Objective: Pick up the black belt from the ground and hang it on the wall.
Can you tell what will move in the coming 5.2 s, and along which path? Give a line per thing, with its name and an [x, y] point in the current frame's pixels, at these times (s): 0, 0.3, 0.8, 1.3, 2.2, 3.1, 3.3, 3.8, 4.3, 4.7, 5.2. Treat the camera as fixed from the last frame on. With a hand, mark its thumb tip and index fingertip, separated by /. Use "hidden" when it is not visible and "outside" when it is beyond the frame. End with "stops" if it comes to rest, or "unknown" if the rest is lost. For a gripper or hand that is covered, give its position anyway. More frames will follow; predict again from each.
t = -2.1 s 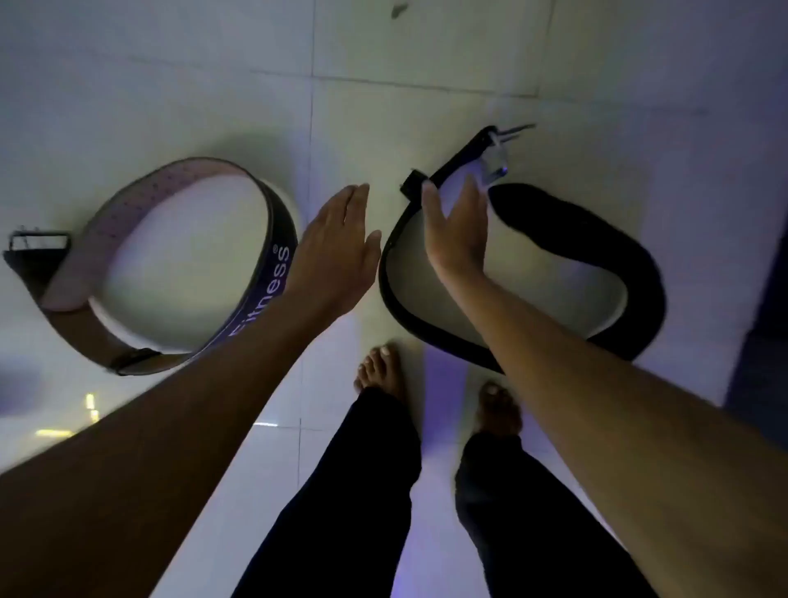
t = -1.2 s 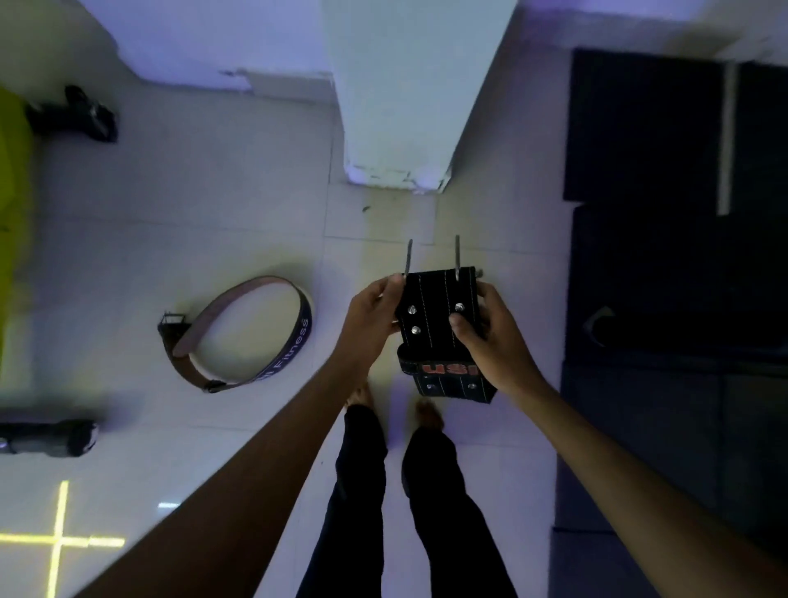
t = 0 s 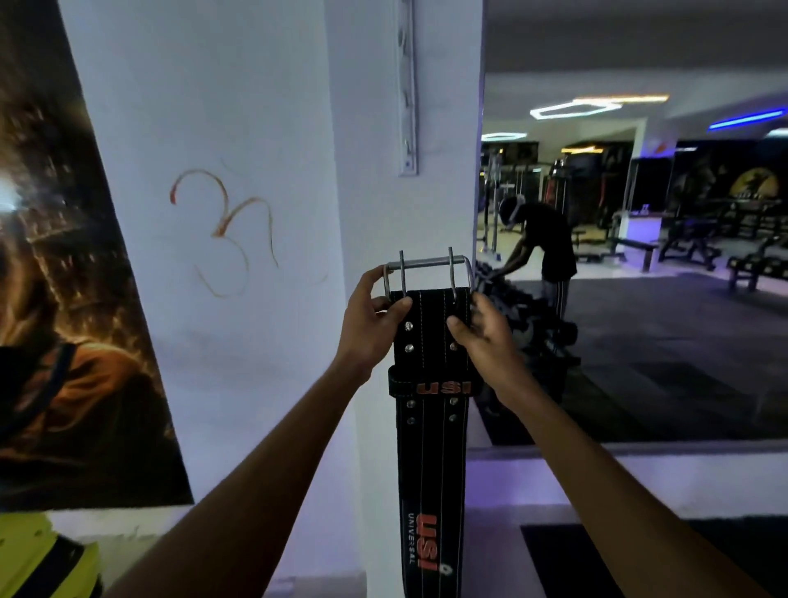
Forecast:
black USI weightlifting belt: [431, 462] [425, 398] [419, 340] [427, 353] [432, 340] [449, 329] [453, 322] [449, 321] [445, 338] [440, 318] [418, 293]
left hand: [407, 301]/[394, 270] [399, 211]/[385, 176] [390, 123]/[372, 87] [388, 129]/[369, 97] [394, 143]/[378, 113] [422, 281]/[428, 287] [435, 338]/[427, 344] [434, 325]/[437, 323] [402, 206]/[387, 188] [415, 147]/[401, 121] [387, 150]/[377, 141]
right hand: [453, 316]/[455, 300] [455, 213]/[451, 215] [447, 195]/[441, 193] [429, 455]/[434, 452] [487, 231]/[482, 223] [465, 120]/[468, 119] [476, 94]/[481, 94] [476, 96]/[481, 96] [475, 143]/[492, 140] [454, 132]/[466, 121] [419, 148]/[437, 128]

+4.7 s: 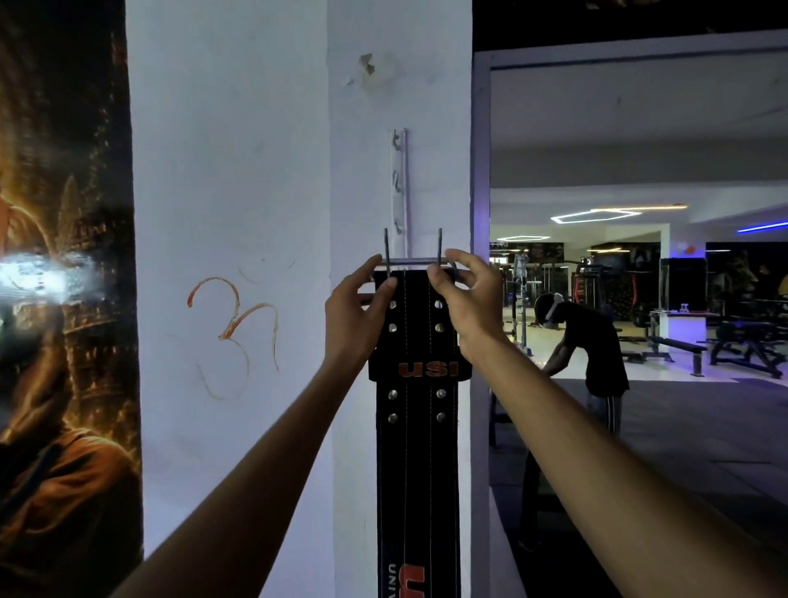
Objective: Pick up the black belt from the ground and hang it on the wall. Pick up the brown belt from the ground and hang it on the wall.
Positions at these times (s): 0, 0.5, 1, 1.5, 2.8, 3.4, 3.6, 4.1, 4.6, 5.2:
black USI weightlifting belt: [419, 462] [392, 405] [398, 408] [390, 411] [368, 452] stops
left hand: [389, 278]/[378, 253] [375, 272]/[367, 263] [380, 288]/[370, 269] [379, 287]/[366, 267] outside unknown
right hand: [430, 265]/[444, 253] [407, 271]/[426, 252] [412, 286]/[425, 265] [413, 283]/[427, 266] outside outside outside outside outside outside

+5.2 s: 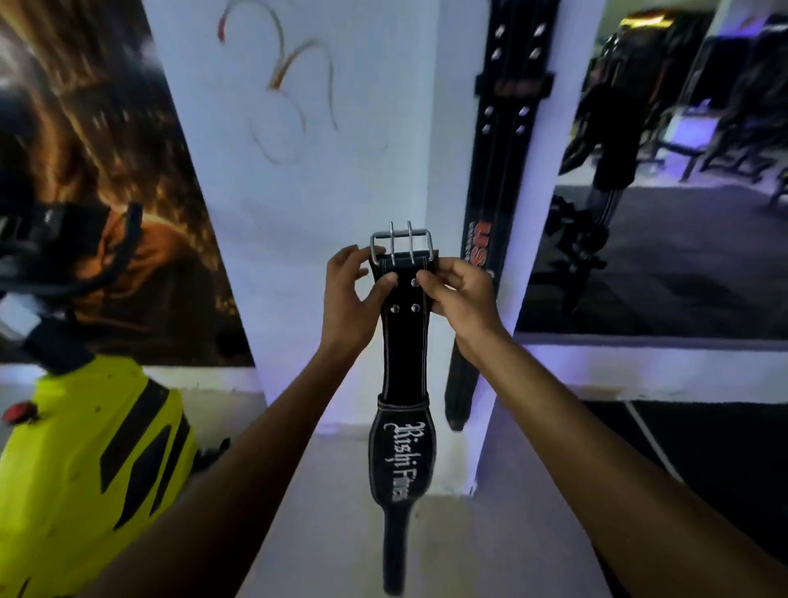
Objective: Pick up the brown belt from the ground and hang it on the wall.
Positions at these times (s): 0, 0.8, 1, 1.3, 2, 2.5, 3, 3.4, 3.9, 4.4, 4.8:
brown and black Rishi Fitness belt: [403, 444] [508, 285] [503, 255] [494, 236] [502, 239] [492, 249] [496, 252] [517, 225] [532, 244] [532, 247] [514, 261]
left hand: [390, 277]/[382, 253] outside outside outside outside outside outside [591, 123]/[572, 150] [568, 251]/[572, 250] [560, 259]/[552, 254] [600, 29]/[581, 24]
right hand: [419, 277]/[420, 270] outside [648, 11]/[636, 11] [595, 129]/[595, 131] [567, 215]/[565, 207] [607, 172]/[597, 162] outside outside outside outside outside

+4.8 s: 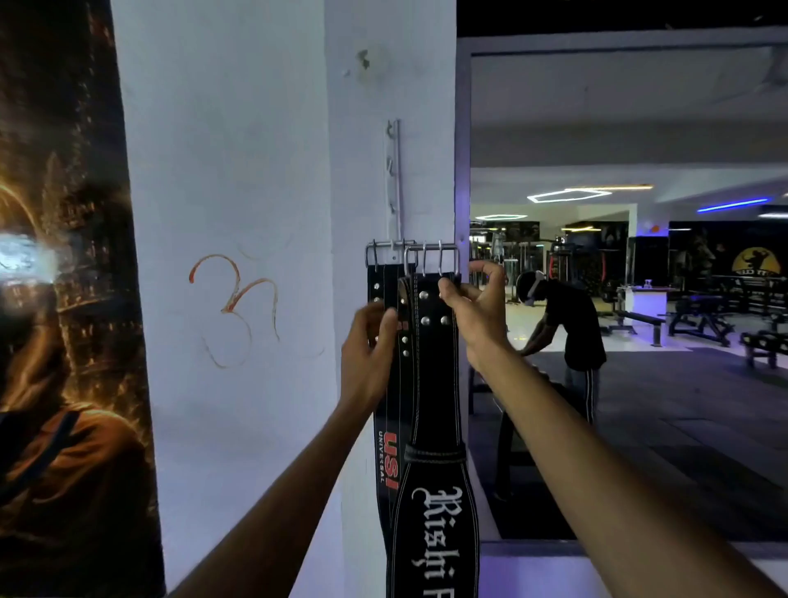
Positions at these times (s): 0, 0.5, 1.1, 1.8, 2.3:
brown and black Rishi Fitness belt: [433, 466] [423, 381] [404, 304] [398, 289] [390, 290]
left hand: [392, 313]/[389, 304] [402, 225]/[393, 210] [389, 169]/[367, 160] [384, 182]/[387, 182] [383, 177]/[385, 188]
right hand: [444, 284]/[468, 269] [420, 227]/[429, 204] [407, 171]/[419, 157] [396, 181]/[399, 167] [394, 174]/[402, 167]

